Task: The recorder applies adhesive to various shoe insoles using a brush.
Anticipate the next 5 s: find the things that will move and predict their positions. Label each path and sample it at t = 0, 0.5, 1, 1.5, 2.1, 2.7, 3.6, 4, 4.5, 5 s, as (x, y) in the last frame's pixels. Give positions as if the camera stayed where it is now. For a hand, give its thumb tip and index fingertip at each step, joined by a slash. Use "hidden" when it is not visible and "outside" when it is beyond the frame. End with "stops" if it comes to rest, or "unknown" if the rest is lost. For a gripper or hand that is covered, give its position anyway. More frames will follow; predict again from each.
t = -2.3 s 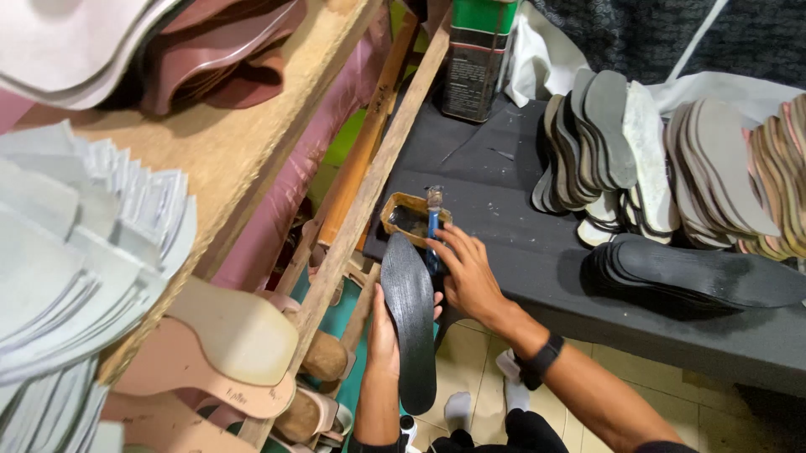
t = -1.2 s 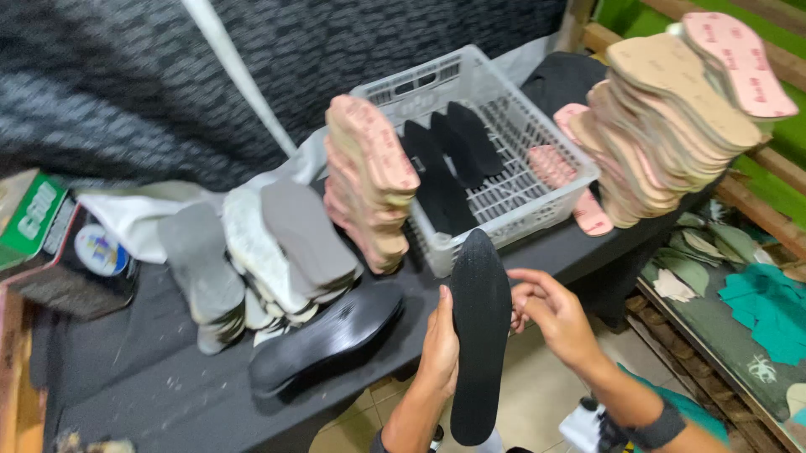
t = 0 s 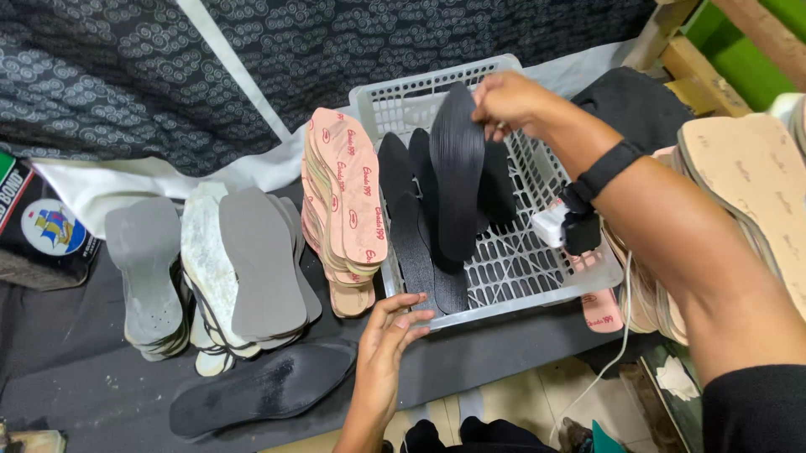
black insole: (457, 174) (464, 222) (473, 243) (444, 241) stops
black insole: (262, 388) (262, 388) (262, 388) (262, 388) (262, 388) (255, 392) (198, 413) outside outside outside
left hand: (404, 316)/(416, 299) (395, 312)/(408, 296) (395, 311)/(410, 298) (322, 360)/(335, 343) (192, 438)/(162, 407) (193, 443)/(155, 416) outside outside outside outside
right hand: (476, 112)/(477, 107) (469, 167)/(468, 162) (469, 189)/(467, 180) (459, 248)/(440, 214) (356, 378)/(355, 347) (336, 371)/(348, 346) (232, 397)/(228, 371) outside outside outside

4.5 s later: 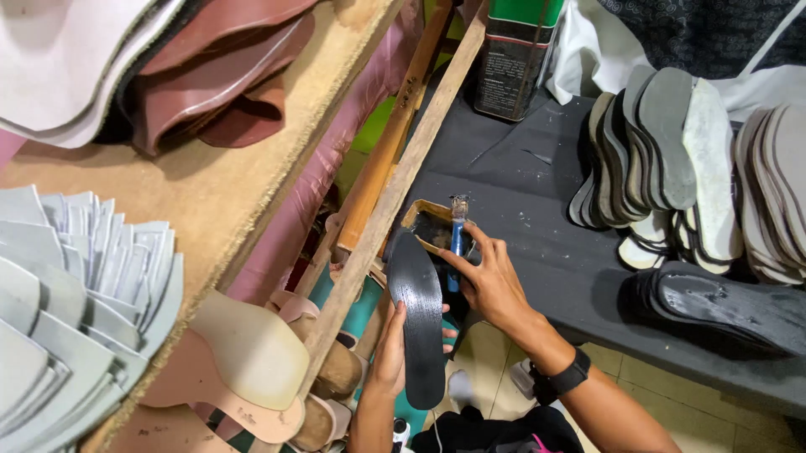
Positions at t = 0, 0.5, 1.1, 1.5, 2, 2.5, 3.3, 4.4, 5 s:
black insole: (419, 320) (407, 300) (403, 299) (402, 299) (410, 296) (443, 310) (615, 344) (660, 381) (694, 395)
blue-handled brush: (456, 242) (486, 223) (463, 243) (466, 242) (475, 243) (497, 240) (719, 318) (768, 385) (782, 446)
left hand: (401, 304)/(426, 290) (387, 281)/(410, 268) (382, 278)/(403, 263) (382, 279)/(403, 264) (378, 279)/(425, 277) (405, 282)/(459, 278) (594, 305)/(637, 317) (596, 325)/(671, 329) (619, 335)/(703, 335)
right hand: (469, 280)/(440, 250) (484, 235)/(482, 224) (452, 250)/(454, 241) (458, 248)/(459, 236) (470, 249)/(471, 240) (503, 246)/(500, 237) (732, 332)/(755, 326) (790, 405)/outside outside

